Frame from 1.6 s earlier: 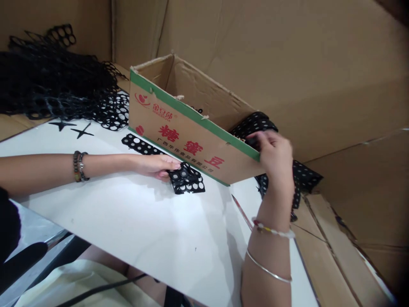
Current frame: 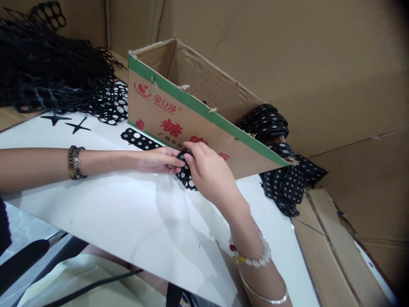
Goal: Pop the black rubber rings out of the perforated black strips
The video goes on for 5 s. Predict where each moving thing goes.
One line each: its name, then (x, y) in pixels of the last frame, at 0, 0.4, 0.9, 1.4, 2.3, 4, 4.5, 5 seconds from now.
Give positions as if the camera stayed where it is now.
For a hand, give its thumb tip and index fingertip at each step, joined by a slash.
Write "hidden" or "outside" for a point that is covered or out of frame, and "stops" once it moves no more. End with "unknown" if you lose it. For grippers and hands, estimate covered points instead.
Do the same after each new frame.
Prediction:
perforated black rubber strip: (186, 172) (190, 173) (192, 170) (191, 176) (184, 181) (188, 179) (191, 180) (187, 178)
left hand: (186, 165)/(184, 166) (185, 170)/(187, 168) (184, 175)/(179, 175) (185, 173)/(181, 177) (186, 175)/(180, 180) (187, 174)/(175, 178) (186, 172)/(178, 178) (186, 171)/(179, 175)
right hand: (190, 156)/(185, 150) (199, 160)/(202, 172) unknown

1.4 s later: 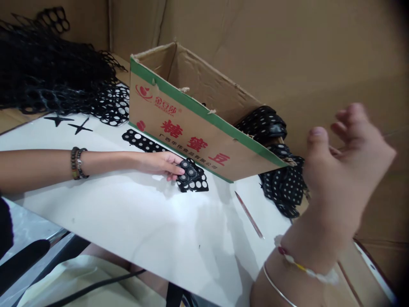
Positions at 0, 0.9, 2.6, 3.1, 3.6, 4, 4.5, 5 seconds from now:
perforated black rubber strip: (192, 176) (184, 181) (188, 178) (191, 180) (187, 178) (186, 178) (190, 181) (192, 180)
right hand: (327, 129)/(354, 101) (183, 164)/(189, 181) unknown

